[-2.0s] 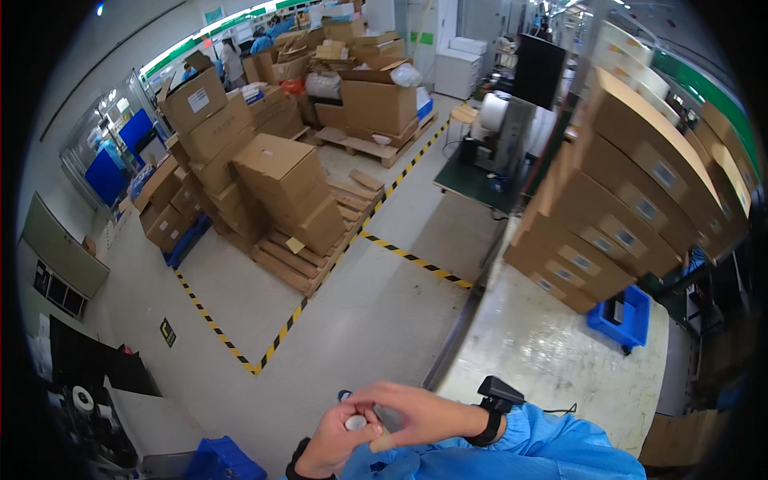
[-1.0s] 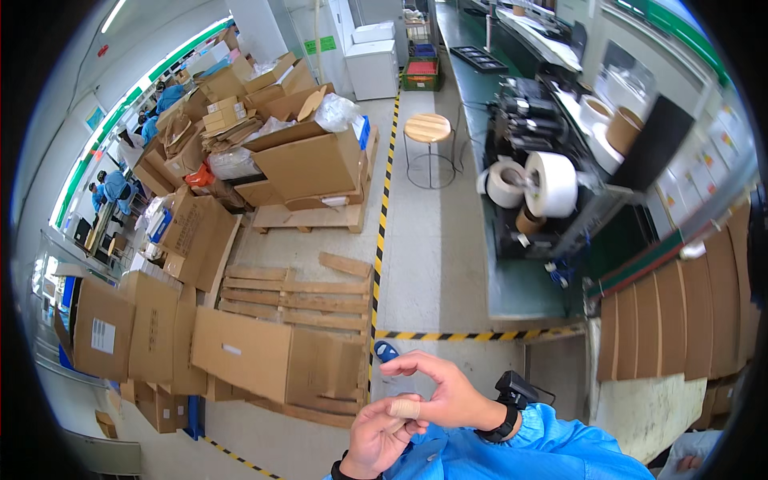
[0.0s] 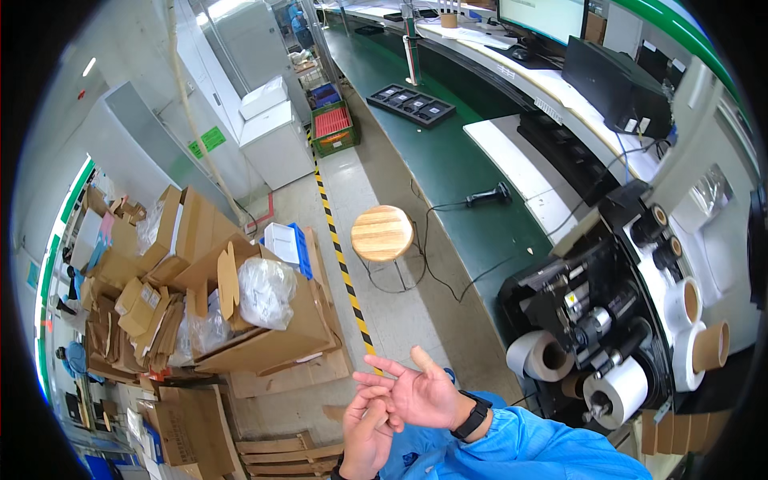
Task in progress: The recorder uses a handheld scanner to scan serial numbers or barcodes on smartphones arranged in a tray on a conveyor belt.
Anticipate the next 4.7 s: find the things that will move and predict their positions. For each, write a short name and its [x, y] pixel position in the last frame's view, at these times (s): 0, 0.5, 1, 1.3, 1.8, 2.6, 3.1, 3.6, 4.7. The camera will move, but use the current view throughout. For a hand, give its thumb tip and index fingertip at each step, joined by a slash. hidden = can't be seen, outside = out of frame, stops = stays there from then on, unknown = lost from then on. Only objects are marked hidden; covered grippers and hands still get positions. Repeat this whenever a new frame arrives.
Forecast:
small beige tape roll: [378, 432] [337, 265] [345, 181] [367, 155] [416, 113] [465, 99] [491, 93] [551, 65] [551, 64]
black handheld barcode scanner: [490, 194] [490, 194] [490, 194] [490, 194] [490, 194] [493, 194] [494, 193] [490, 194] [498, 229]
left hand: [378, 404]/[382, 394] [355, 262]/[352, 259] [362, 185]/[364, 185] [383, 158]/[386, 162] [431, 124]/[436, 120] [494, 142]/[498, 146] [496, 93]/[498, 98] [552, 69]/[556, 67] [416, 12]/[425, 17]
right hand: [415, 348]/[365, 360] [390, 227]/[340, 227] [366, 169]/[345, 175] [388, 141]/[376, 153] [431, 120]/[435, 115] [498, 144]/[505, 140] [487, 173]/[484, 174] [451, 189]/[454, 191] [475, 240]/[491, 246]

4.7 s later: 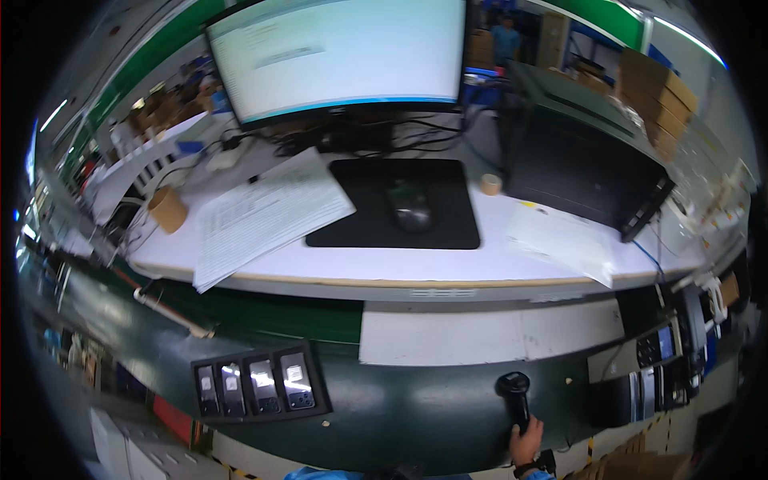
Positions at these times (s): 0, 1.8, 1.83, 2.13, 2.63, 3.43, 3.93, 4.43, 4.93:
right hand: [516, 429]/[533, 415] [564, 385]/[568, 382] [544, 397]/[548, 395] [461, 430]/[455, 436] [503, 218]/[511, 216] [478, 182]/[485, 177] [500, 202]/[507, 192] [427, 439]/[429, 434] [423, 424]/[420, 421]

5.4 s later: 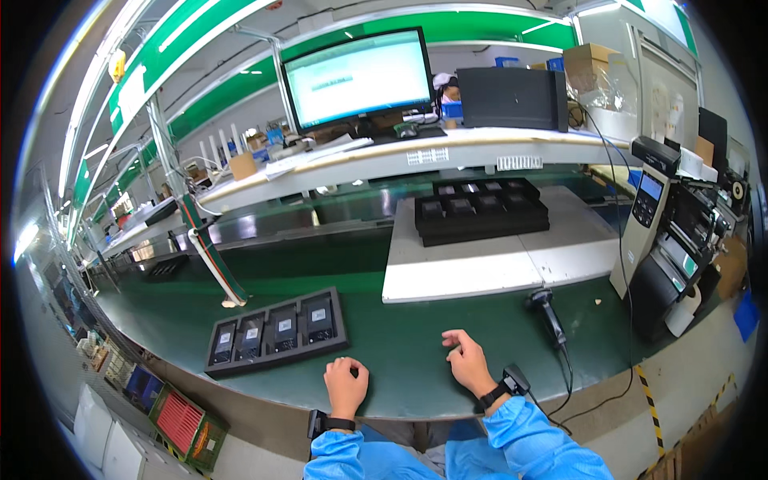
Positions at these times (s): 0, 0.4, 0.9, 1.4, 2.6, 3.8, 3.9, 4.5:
black foam tray with four phones: [275, 332] [275, 332] [272, 332] [276, 320] [326, 345] [372, 368] stops
left hand: [360, 368]/[358, 369] [354, 314]/[349, 309] [346, 332]/[327, 315] [373, 309]/[362, 296] [422, 398]/[415, 382] [306, 366]/[282, 360] [305, 367]/[281, 361] [311, 366]/[290, 349]
right hand: [454, 351]/[446, 339] [440, 337]/[439, 325] [435, 346]/[433, 324] [446, 333]/[443, 322] [443, 330]/[440, 321] [455, 325]/[456, 325] stops

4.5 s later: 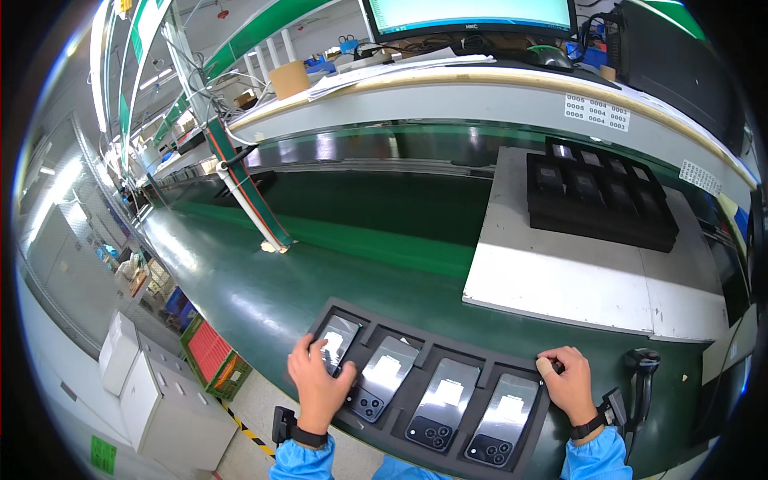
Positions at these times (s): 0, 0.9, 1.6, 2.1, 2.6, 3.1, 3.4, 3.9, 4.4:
black foam tray with four phones: [422, 390] [413, 384] [413, 384] [413, 384] [413, 384] [426, 378] [417, 383] [431, 346] [490, 358]
left hand: [349, 367]/[326, 343] [463, 404]/[448, 360] [512, 424]/[506, 381] [532, 424]/[531, 394] [525, 424]/[519, 400] [334, 365]/[313, 350] [322, 363]/[301, 349] [330, 337]/[315, 329] [392, 312]/[384, 297]
right hand: [543, 364]/[545, 360] [539, 361]/[541, 358] [548, 360]/[550, 356] [540, 359]/[542, 357] [549, 361]/[550, 361] [563, 386]/[568, 380] [532, 435]/[547, 420] [559, 382]/[557, 367] [614, 387]/[638, 363]

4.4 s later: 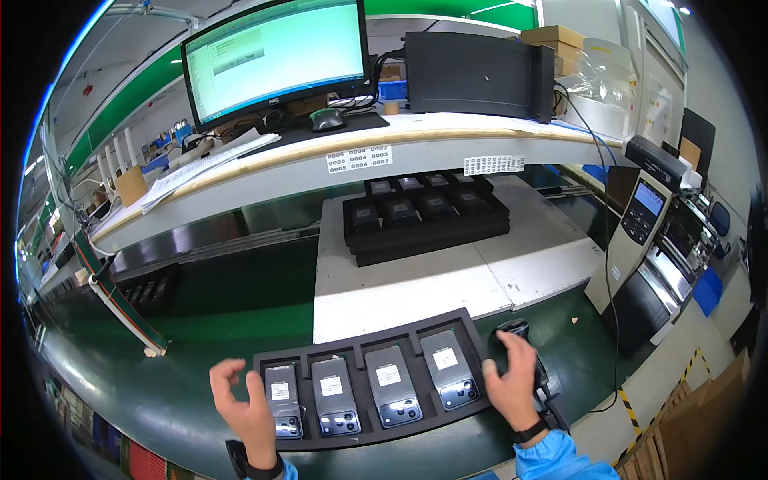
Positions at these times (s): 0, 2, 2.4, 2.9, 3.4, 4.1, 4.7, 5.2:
black handheld barcode scanner: [527, 350] [540, 347] [544, 347] [538, 351] [560, 320] [564, 323] [540, 347] [539, 345]
left hand: [254, 378]/[243, 368] outside outside outside unknown
right hand: [495, 364]/[506, 336] [535, 355]/[542, 360] [540, 358]/[541, 351] [535, 363]/[537, 359] [552, 329]/[560, 334] [561, 332]/[568, 332] [535, 358]/[540, 359] [545, 352]/[554, 333]

